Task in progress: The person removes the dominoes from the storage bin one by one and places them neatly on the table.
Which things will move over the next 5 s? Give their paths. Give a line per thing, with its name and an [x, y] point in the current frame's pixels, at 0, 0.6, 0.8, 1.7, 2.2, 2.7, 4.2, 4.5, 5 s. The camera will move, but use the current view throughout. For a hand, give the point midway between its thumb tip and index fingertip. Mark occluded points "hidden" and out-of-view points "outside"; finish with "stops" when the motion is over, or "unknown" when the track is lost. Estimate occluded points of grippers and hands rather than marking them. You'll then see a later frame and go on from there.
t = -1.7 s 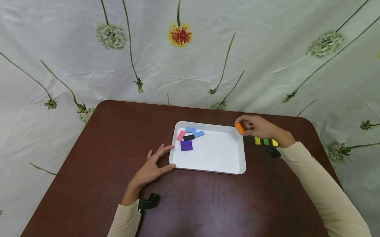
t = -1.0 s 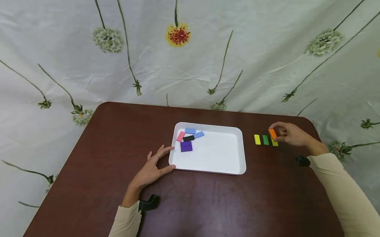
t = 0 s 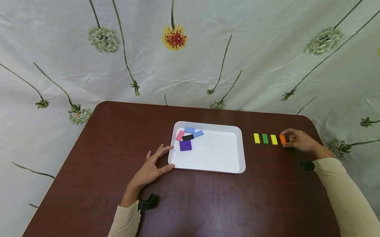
right hand: [274, 140] [274, 140] [274, 140] [264, 132] [248, 129] [224, 135] [178, 147] [177, 150] [177, 152]

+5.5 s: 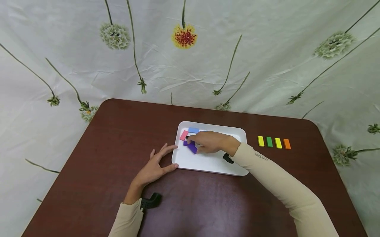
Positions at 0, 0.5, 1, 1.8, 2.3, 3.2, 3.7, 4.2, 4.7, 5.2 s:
purple domino: [193, 148] [212, 136] [248, 127] [288, 136] [295, 142] stops
right hand: [185, 148] [204, 136] [241, 128] [279, 136] [286, 141] [287, 142] [287, 143] [287, 143] [284, 141] [267, 134]

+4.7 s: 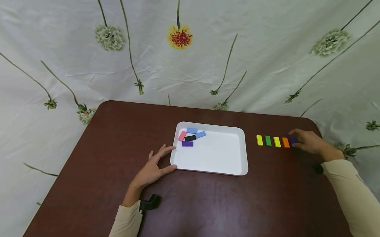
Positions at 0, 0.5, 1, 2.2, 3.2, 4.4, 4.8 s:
purple domino: [188, 144] [188, 144] [188, 144] [188, 144] [187, 144] [198, 137] [222, 131]
right hand: [282, 139] [265, 133] [245, 128] [189, 137] [180, 144] [190, 138] [214, 134]

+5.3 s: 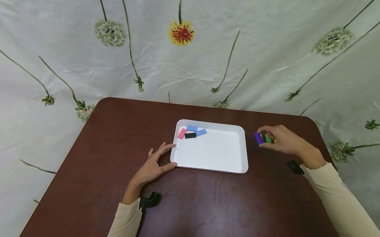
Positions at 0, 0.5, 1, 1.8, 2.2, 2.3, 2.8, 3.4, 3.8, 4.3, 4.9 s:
purple domino: [259, 139] [288, 151] [296, 156] stops
right hand: [251, 140] [278, 151] [286, 157] [288, 157] [288, 156] [288, 156] [287, 155] [270, 145] [249, 136] [218, 131] [195, 129]

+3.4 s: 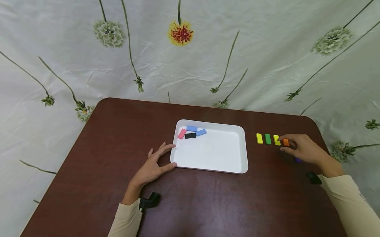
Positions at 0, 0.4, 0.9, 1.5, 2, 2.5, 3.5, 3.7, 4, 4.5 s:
light blue domino: [201, 132] [201, 132] [201, 132] [201, 132] [200, 133] [203, 133] [204, 133] [204, 133] [207, 131] [224, 124]
right hand: [270, 145] [249, 136] [218, 131] [195, 129] [191, 130] [194, 133] [196, 133] [196, 134] [199, 131] [218, 126]

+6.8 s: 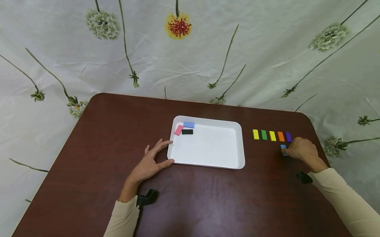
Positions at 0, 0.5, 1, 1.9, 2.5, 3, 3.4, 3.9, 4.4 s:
black domino: [187, 132] [187, 132] [187, 132] [187, 132] [187, 133] [189, 134] [192, 136] [207, 127] [245, 126]
right hand: [278, 155] [274, 144] [244, 129] [191, 126] [179, 129] [181, 132] [185, 134] [201, 128] [238, 127]

